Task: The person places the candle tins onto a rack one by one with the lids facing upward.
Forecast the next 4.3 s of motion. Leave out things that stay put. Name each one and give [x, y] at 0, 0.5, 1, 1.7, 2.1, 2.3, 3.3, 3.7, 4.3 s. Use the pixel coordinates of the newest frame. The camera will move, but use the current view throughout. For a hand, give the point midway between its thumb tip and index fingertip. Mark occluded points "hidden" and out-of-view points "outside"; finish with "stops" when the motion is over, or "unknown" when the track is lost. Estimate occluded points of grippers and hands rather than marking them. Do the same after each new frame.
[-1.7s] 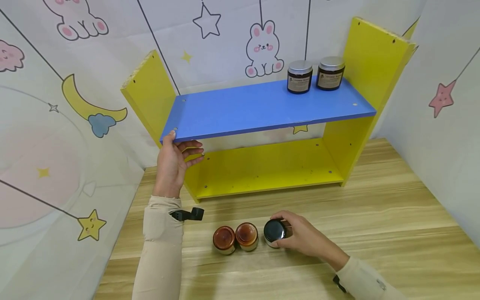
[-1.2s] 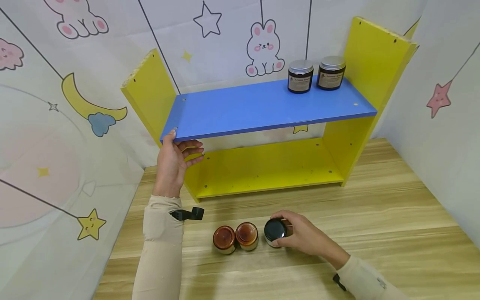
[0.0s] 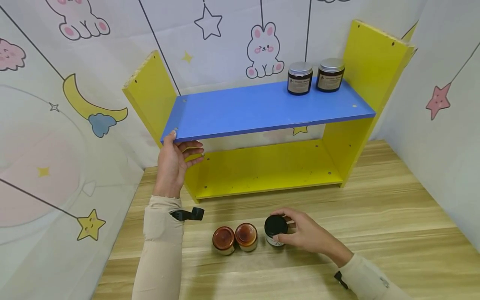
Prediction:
dark green candle jar with black lid and white label: [276, 230] [278, 223] [280, 213] [282, 190] [282, 172] [283, 167] [286, 132] [287, 122] [285, 115]
right hand: [267, 224] [270, 216] [272, 207] [275, 182] [277, 165] [277, 159] [280, 123] [281, 112] [277, 106]

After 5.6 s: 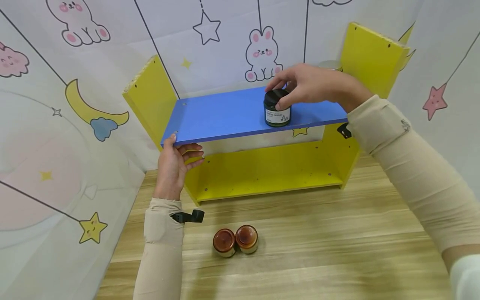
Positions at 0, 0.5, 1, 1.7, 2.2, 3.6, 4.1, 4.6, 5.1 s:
dark green candle jar with black lid and white label: [277, 108] [276, 103] [274, 99] [270, 95] [268, 91] [268, 86] stops
right hand: [267, 101] [266, 97] [262, 91] [258, 86] [256, 82] [264, 64] [272, 77] [275, 111] [269, 160]

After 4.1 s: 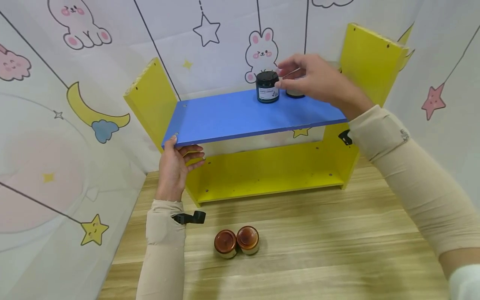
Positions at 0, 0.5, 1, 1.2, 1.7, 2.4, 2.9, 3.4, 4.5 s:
right hand: [272, 78] [275, 111] [269, 161] [263, 179] [254, 206] [248, 222] [241, 231] [239, 237] [242, 235]

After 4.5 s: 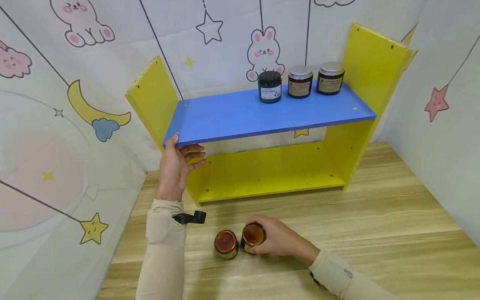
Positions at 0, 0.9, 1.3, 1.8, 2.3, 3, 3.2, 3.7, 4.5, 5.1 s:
amber candle jar with black lid and tan label: [253, 238] [259, 235] [260, 235] [260, 238] [260, 238] [260, 238] [262, 236] [267, 231] stops
right hand: [242, 235] [253, 232] [254, 230] [253, 234] [249, 234] [249, 236] [252, 233] [257, 229] [261, 228] [262, 227]

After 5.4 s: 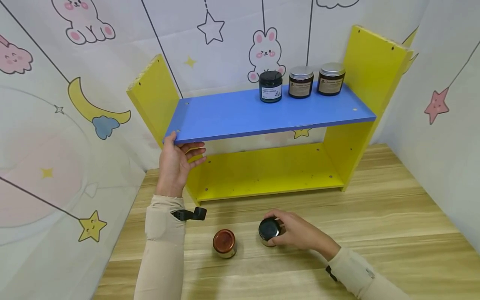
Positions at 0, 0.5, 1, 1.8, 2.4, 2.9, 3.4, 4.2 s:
amber candle jar with black lid and tan label: [270, 232] [271, 228] [268, 217] [264, 191] [264, 172] [267, 152] [265, 138] [262, 121]
right hand: [261, 228] [261, 223] [258, 212] [255, 186] [256, 165] [261, 144] [258, 131] [254, 113]

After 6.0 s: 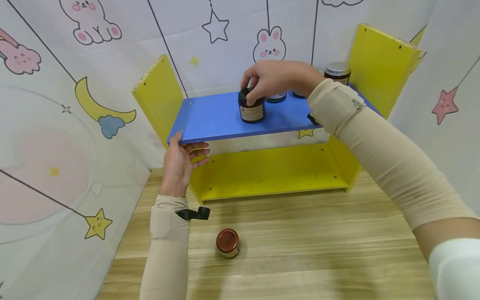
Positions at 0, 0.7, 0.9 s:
amber candle jar with black lid and tan label: [252, 106] [247, 99] [246, 98]
right hand: [240, 97] [236, 90] [234, 88]

